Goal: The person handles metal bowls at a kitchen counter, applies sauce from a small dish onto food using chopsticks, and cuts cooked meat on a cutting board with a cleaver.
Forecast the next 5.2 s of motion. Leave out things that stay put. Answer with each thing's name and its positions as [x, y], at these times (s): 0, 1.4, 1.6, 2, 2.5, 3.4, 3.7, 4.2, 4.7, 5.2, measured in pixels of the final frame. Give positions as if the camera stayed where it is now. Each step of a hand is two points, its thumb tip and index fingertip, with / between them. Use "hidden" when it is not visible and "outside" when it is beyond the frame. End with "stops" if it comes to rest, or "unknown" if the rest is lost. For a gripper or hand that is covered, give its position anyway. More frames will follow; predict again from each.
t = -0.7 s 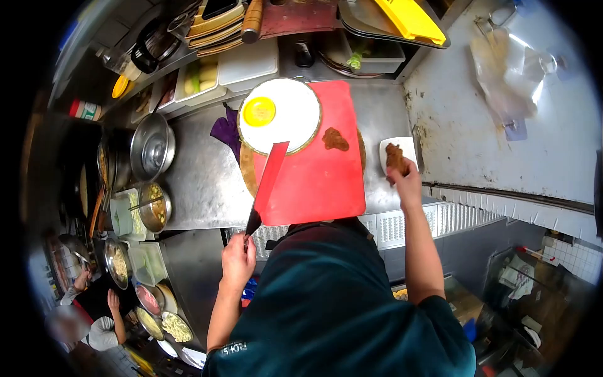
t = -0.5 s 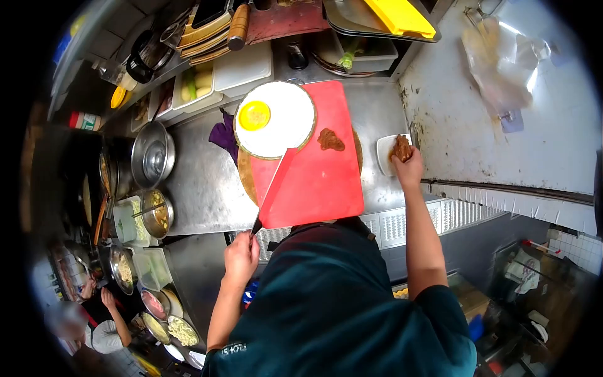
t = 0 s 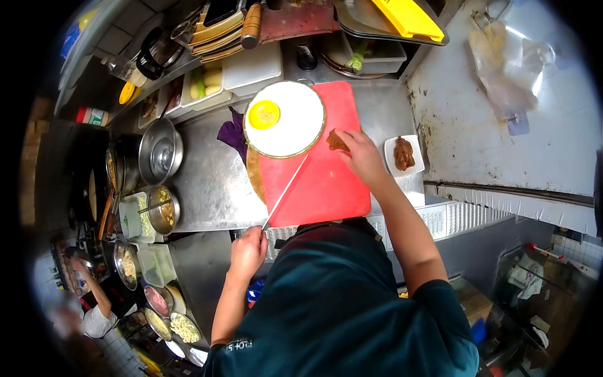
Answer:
small rounded piece of cooked meat: [337, 141] [353, 151] [346, 153] [347, 152] [339, 150] [355, 146] [354, 145] [339, 163] stops
right hand: [343, 153]/[341, 132] [353, 162]/[350, 138] [343, 163]/[349, 138] [333, 161]/[347, 141] [337, 163]/[346, 139] [365, 145]/[346, 144] [363, 144]/[343, 144] [335, 171]/[343, 150] stops

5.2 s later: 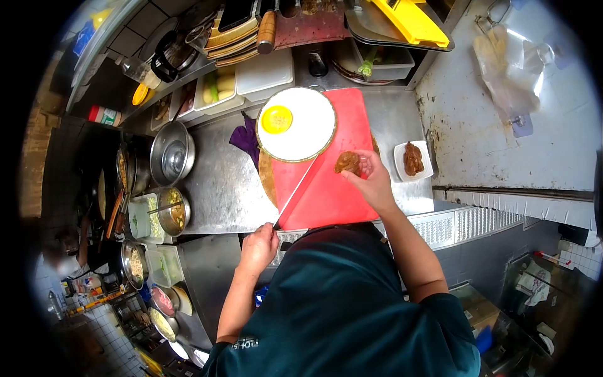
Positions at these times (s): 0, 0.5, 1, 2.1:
small rounded piece of cooked meat: [348, 164] [352, 179] [352, 182] [340, 177]
left hand: [275, 233]/[270, 232] [276, 234]/[271, 232] [276, 233]/[271, 232] [278, 233]/[280, 210]
right hand: [345, 173]/[353, 154] [360, 191]/[359, 179] [362, 197]/[361, 179] [341, 180]/[345, 168]

